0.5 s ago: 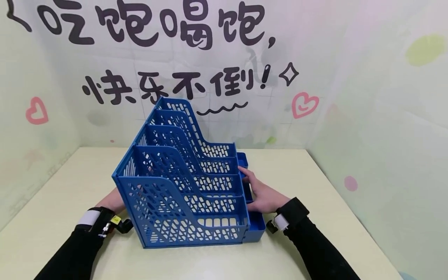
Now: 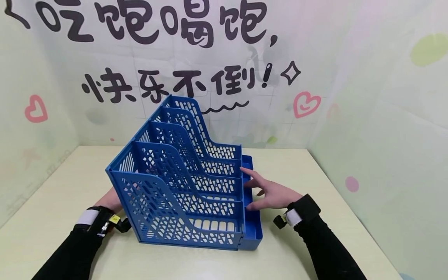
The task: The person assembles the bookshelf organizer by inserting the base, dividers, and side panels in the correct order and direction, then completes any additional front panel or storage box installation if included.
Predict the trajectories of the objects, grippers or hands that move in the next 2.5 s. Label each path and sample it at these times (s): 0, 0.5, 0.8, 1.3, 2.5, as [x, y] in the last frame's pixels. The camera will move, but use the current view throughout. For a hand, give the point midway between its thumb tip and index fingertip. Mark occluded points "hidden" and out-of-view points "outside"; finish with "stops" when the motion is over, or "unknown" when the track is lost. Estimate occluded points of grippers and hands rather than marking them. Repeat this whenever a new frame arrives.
blue plastic bookshelf organizer: [186, 184] [201, 176] [210, 167] [208, 162] [209, 162]
right hand: [237, 186] [235, 197] [218, 194] unknown

